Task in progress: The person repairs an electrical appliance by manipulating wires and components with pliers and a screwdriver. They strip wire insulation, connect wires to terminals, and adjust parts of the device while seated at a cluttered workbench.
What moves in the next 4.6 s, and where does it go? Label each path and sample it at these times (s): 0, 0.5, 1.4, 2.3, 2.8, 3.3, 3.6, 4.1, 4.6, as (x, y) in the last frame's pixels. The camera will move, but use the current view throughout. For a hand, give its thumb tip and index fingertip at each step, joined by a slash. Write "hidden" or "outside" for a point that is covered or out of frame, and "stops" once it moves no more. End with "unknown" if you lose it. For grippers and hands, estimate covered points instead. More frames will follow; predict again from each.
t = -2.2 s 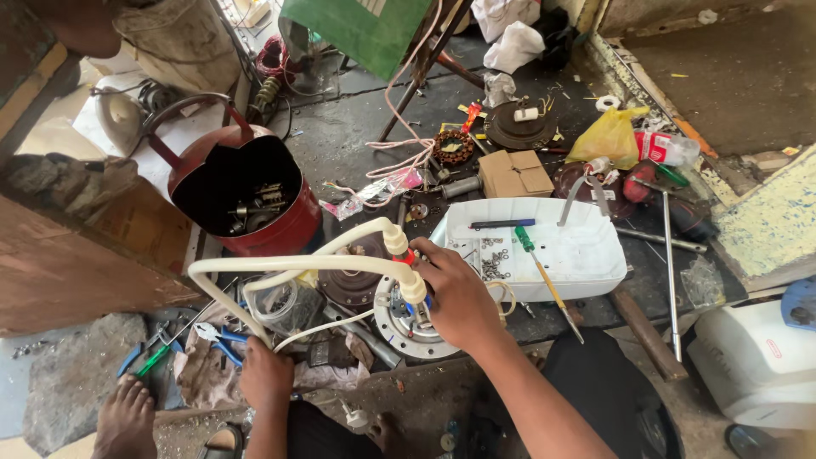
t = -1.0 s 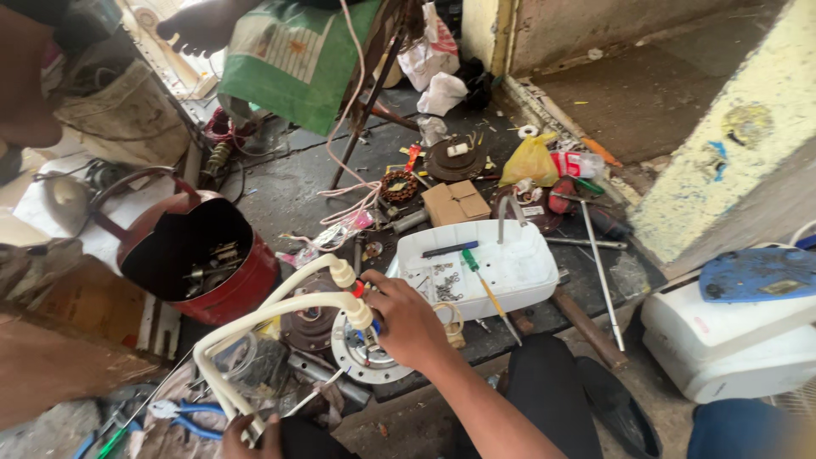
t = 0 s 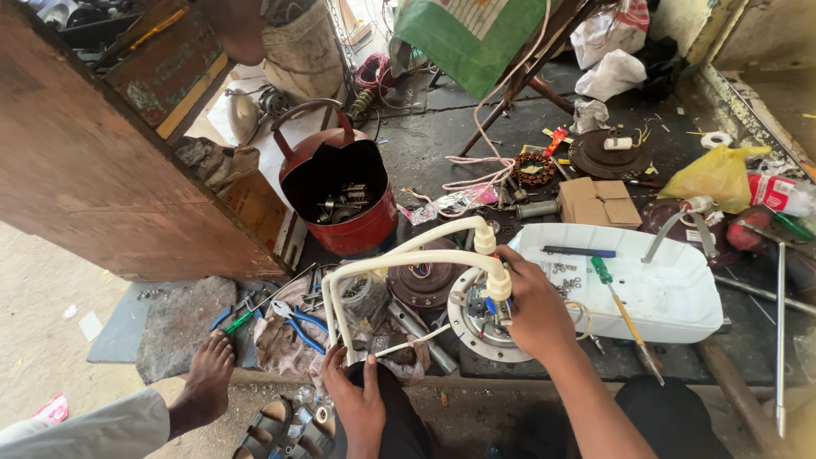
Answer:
left hand: (371, 358)/(343, 348) (372, 355)/(354, 348) (333, 335)/(299, 328) (350, 236)/(350, 224) (357, 238)/(351, 220) (360, 242)/(350, 222) (363, 245)/(350, 217) (369, 231)/(359, 209) (510, 330)/(471, 281)
right hand: (499, 296)/(489, 264) (500, 296)/(491, 263) (517, 308)/(489, 267) (500, 300)/(485, 268) (510, 303)/(487, 267) (514, 305)/(486, 264) (509, 303)/(485, 264) (513, 306)/(489, 264) (491, 304)/(485, 270)

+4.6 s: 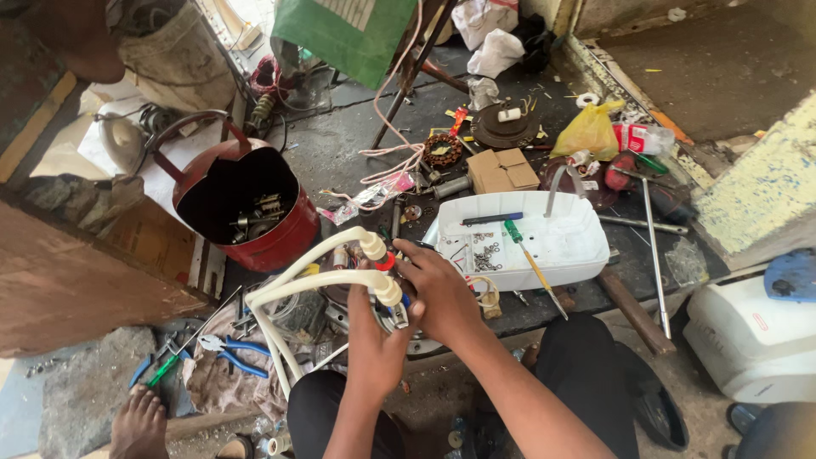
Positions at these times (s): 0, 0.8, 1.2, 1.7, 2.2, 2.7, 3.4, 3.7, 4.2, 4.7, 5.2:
round metal heater flange with cream hoses: (393, 296) (409, 289) (408, 289) (403, 295) (408, 280) (417, 282) (417, 288) stops
left hand: (421, 308)/(380, 270) (407, 279)/(382, 246) (408, 283)/(378, 248) (399, 288)/(377, 252) (409, 267)/(381, 240) (423, 263)/(396, 244) (424, 272)/(405, 255) (425, 280)/(411, 264) stops
right hand: (404, 288)/(392, 257) (494, 326)/(496, 309) (541, 328)/(544, 320) (522, 339)/(524, 334) (520, 340)/(521, 337) stops

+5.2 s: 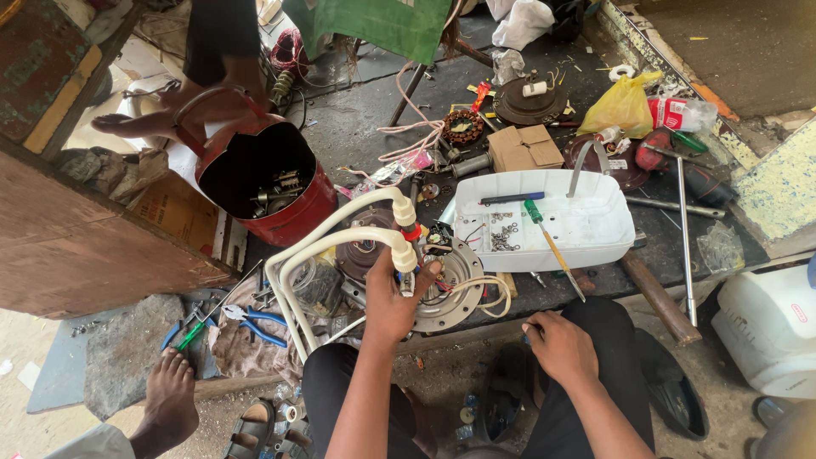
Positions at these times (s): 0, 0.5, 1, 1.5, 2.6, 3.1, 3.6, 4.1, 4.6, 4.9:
round metal heater flange with cream hoses: (427, 274) (427, 279) (427, 277) (429, 272) (427, 271) (429, 271) (424, 288) (432, 322) (430, 330) (429, 329)
left hand: (439, 264)/(423, 248) (444, 283)/(406, 225) (447, 294)/(423, 237) (442, 285)/(425, 238) (442, 288)/(428, 237) (441, 278)/(422, 232) (436, 315)/(416, 229) (449, 376)/(424, 281) (365, 384)/(333, 290) (391, 386)/(361, 287)
right hand: (526, 326)/(531, 326) (525, 327)/(529, 325) (523, 328)/(529, 327) (526, 330)/(529, 328) (520, 341)/(526, 334) (514, 344)/(520, 340) stops

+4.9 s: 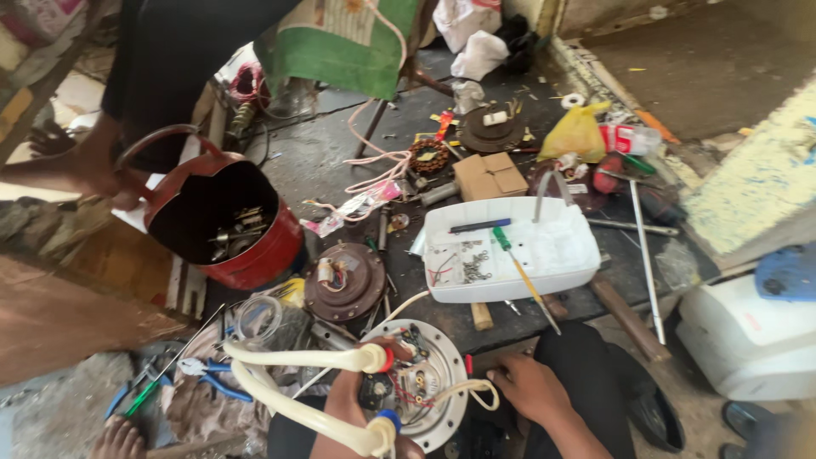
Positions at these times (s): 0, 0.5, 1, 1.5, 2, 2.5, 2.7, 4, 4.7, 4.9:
round metal heater flange with cream hoses: (403, 384) (403, 355) (409, 344) (423, 360) (420, 345) (417, 347) (418, 345) (415, 317) (397, 322) (406, 316)
left hand: (364, 455)/(328, 341) (424, 392)/(388, 300) (432, 376)/(396, 284) (447, 404)/(413, 301) (441, 381)/(410, 286) (438, 385)/(410, 288) (438, 375)/(408, 284) (435, 324)/(406, 262) (417, 320)/(388, 254) (414, 328)/(376, 251)
right hand: (492, 374)/(499, 370) (491, 373)/(494, 364) (493, 380)/(498, 372) (496, 376)/(501, 371) (511, 353)/(525, 319) (512, 314)/(506, 301) (499, 303)/(495, 284) outside/(494, 40) (368, 337)/(385, 235) (383, 328)/(387, 239)

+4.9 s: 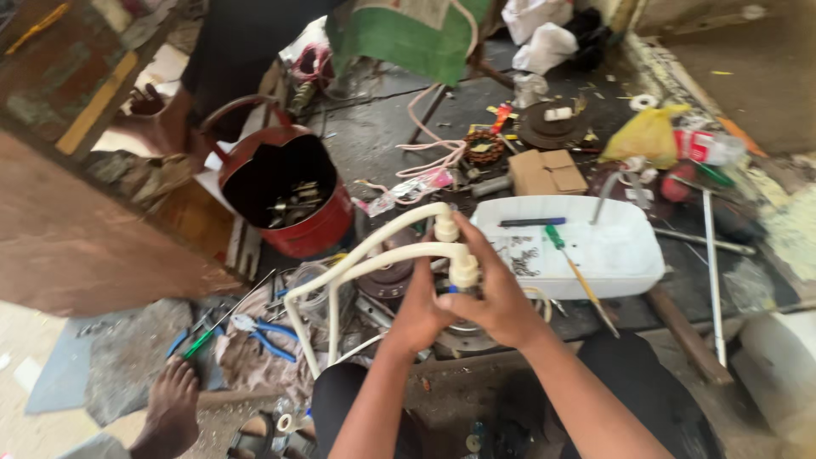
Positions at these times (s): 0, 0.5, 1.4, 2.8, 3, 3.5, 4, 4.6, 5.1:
round metal heater flange with cream hoses: (464, 293) (463, 276) (462, 273) (447, 278) (442, 285) (439, 286) (439, 285) (437, 291) (440, 299)
left hand: (469, 307)/(438, 229) (379, 297)/(369, 285) (282, 214)/(297, 215) (311, 353)/(300, 344) (419, 377)/(406, 363) (488, 276)/(404, 232) (478, 263)/(440, 247) (455, 270)/(426, 226) (446, 286)/(414, 217)
right hand: (444, 300)/(455, 217) (486, 277)/(458, 229) (491, 278)/(474, 264) (476, 288)/(458, 273) (468, 288)/(453, 273) (442, 286)/(440, 250) (441, 288)/(439, 262) (529, 367)/(541, 338) (619, 305)/(599, 310)

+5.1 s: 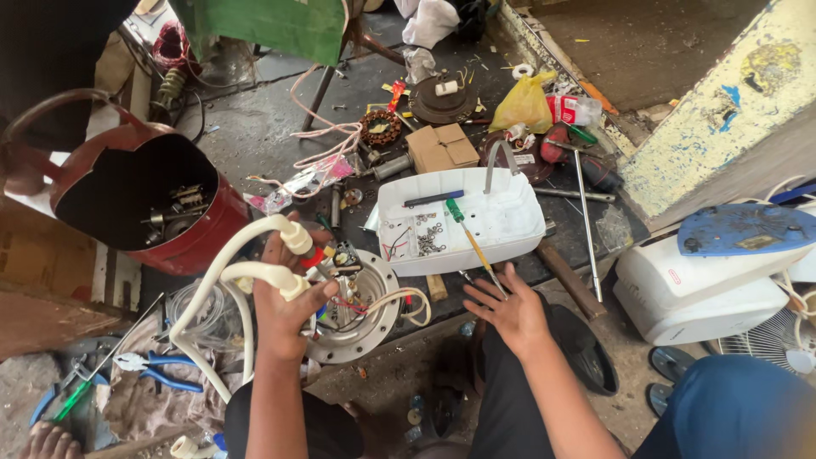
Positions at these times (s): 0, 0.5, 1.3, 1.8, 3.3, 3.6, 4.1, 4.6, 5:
white plastic cover tray holding small tools and screws: (460, 219) (460, 218) (461, 178) (395, 150) (381, 173) (381, 173) (381, 173) (360, 159) (345, 137)
left hand: (335, 285)/(295, 216) (337, 302)/(293, 225) (339, 308)/(293, 230) (340, 318)/(301, 234) (345, 300)/(307, 223) (349, 306)/(309, 227) (349, 312)/(309, 233) (354, 303)/(313, 228) (355, 306)/(313, 228)
right hand: (511, 268)/(499, 274) (476, 230)/(475, 242) (490, 203)/(482, 203) (409, 162)/(408, 168) (472, 239)/(467, 233) (566, 221)/(500, 228) (480, 168)/(474, 165) (410, 190)/(433, 146) (326, 208)/(363, 140)

